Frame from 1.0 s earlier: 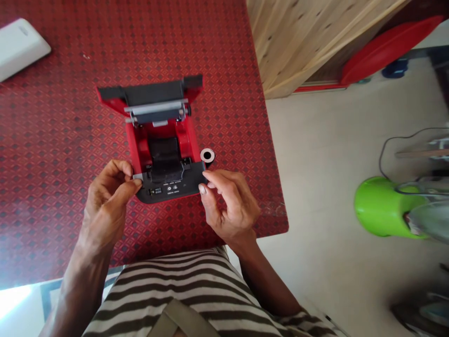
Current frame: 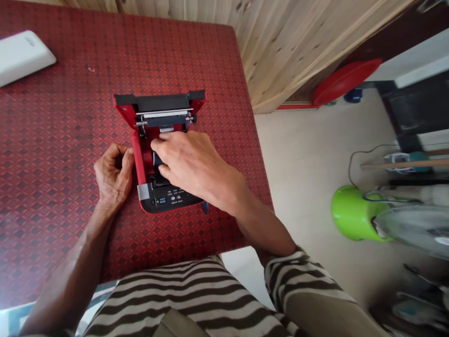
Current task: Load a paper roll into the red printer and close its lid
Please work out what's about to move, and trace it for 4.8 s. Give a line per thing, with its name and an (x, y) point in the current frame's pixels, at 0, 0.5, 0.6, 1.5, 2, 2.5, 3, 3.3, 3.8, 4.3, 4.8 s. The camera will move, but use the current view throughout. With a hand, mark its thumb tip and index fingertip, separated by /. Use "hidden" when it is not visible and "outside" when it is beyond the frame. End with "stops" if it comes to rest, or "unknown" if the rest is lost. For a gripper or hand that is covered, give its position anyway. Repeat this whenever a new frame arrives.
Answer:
black paper roll with white end: (193, 138) (232, 113) (219, 125) (204, 137) stops
black paper roll with white end: (210, 168) (210, 168) (210, 168) (208, 165) (168, 163) (162, 161) (167, 161) stops
left hand: (132, 150)/(132, 161) (132, 150)/(133, 160) (133, 149)/(132, 160) (134, 150)/(132, 160) (133, 151)/(133, 161) (132, 151)/(133, 162) (124, 150)/(128, 160) (156, 198)/(161, 174) (165, 211)/(172, 191) (166, 214)/(175, 190) (161, 177)/(138, 96)

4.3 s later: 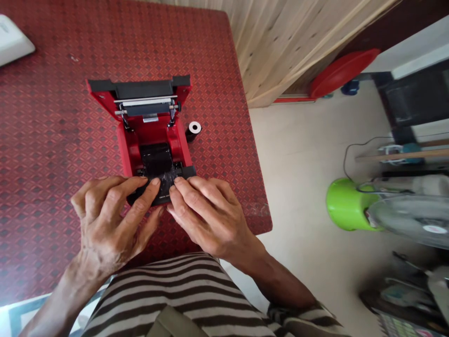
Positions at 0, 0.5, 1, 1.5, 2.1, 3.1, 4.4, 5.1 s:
black and red printer lid: (142, 95) (142, 95) (153, 138) (153, 139) (141, 96) stops
black paper roll with white end: (156, 155) (156, 155) hidden hidden hidden hidden hidden (199, 157)
left hand: (154, 209)/(161, 184) (143, 170)/(105, 79) (159, 212)/(151, 164) (159, 208)/(155, 163) (117, 185)/(113, 181) (132, 184)/(121, 182) (108, 130)/(112, 149) (112, 131)/(114, 148)
right hand: (174, 209)/(169, 192) (170, 213)/(164, 191) (174, 211)/(166, 191) (176, 211)/(169, 191) (199, 195)/(200, 198) (197, 192)/(195, 194) unknown

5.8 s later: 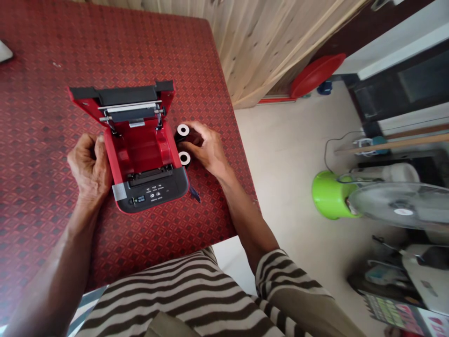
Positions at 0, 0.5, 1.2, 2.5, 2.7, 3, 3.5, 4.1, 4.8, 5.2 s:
black and red printer lid: (126, 101) (126, 101) (126, 101) (126, 101) (128, 103) (130, 104) (141, 138) (142, 144) stops
black paper roll with white end: (182, 133) (215, 144) (136, 159) (145, 157) (145, 157) (145, 157) hidden hidden hidden hidden
right hand: (180, 143)/(180, 127) (206, 162)/(189, 124) (145, 150)/(138, 153) (166, 193)/(158, 181) (165, 190)/(155, 181) (162, 184)/(153, 185) (164, 193)/(157, 188) (166, 195)/(164, 187) (187, 189)/(188, 187) (186, 190)/(187, 187)

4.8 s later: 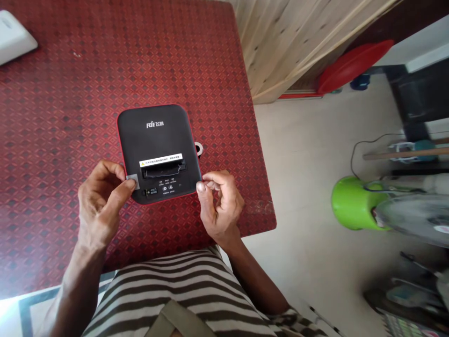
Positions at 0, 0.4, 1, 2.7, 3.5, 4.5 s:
black paper roll with white end: hidden hidden hidden (151, 147) (197, 122) (197, 123)
black paper roll with white end: (199, 150) (199, 150) (199, 150) (199, 150) (199, 150) (230, 146)
left hand: (131, 180)/(124, 182) (132, 179)/(126, 181) (132, 180)/(126, 180) (116, 126)/(116, 150) (116, 128)/(111, 153) (118, 130)/(117, 151)
right hand: (200, 185)/(201, 183) (199, 186)/(200, 183) (198, 189)/(200, 185) (145, 145)/(151, 148) (189, 127)/(197, 120) (243, 157)/(221, 135)

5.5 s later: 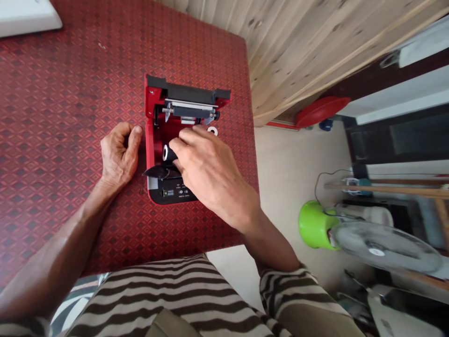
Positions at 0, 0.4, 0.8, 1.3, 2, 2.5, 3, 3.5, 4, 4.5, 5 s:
black and red printer lid: (187, 98) (187, 98) (187, 98) (187, 98) (187, 98) (186, 119) (184, 136) (183, 139) (183, 140) (183, 140) (188, 131)
left hand: (139, 128)/(135, 147) (139, 129)/(137, 146) (139, 128)/(137, 145) (175, 192)/(197, 167) (174, 203)/(191, 179) unknown
right hand: (177, 150)/(172, 157) (177, 147)/(170, 153) (189, 163)/(160, 159) (204, 187)/(189, 183) (193, 204)/(190, 186) (184, 207)/(187, 185) (186, 206)/(189, 185) (191, 201)/(200, 170) (220, 190)/(222, 190) (213, 194)/(218, 192) (211, 194)/(230, 184)

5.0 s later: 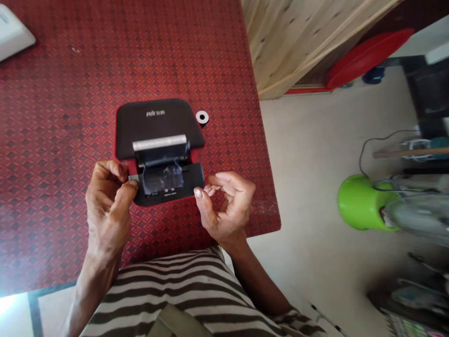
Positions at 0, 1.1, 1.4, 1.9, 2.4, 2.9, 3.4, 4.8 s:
black and red printer lid: (158, 126) (144, 86) stops
black paper roll with white end: (201, 119) (201, 119) (201, 119) (201, 119) (201, 119) (242, 112) (156, 148) (155, 148)
black paper roll with white end: hidden (152, 146) (171, 140) (204, 155) (203, 155) (203, 155) hidden hidden
left hand: (135, 182)/(123, 178) (118, 133)/(120, 142) (119, 133)/(120, 142) (120, 131)/(120, 141) (121, 131)/(121, 142) (122, 132)/(123, 141) (121, 134)/(121, 145) (121, 134)/(122, 145)
right hand: (197, 190)/(214, 177) (154, 139)/(151, 143) (173, 154)/(164, 135) (199, 161)/(198, 150) (213, 135)/(214, 117) (231, 132)/(227, 102) (165, 149)/(158, 150) (157, 181)/(156, 178)

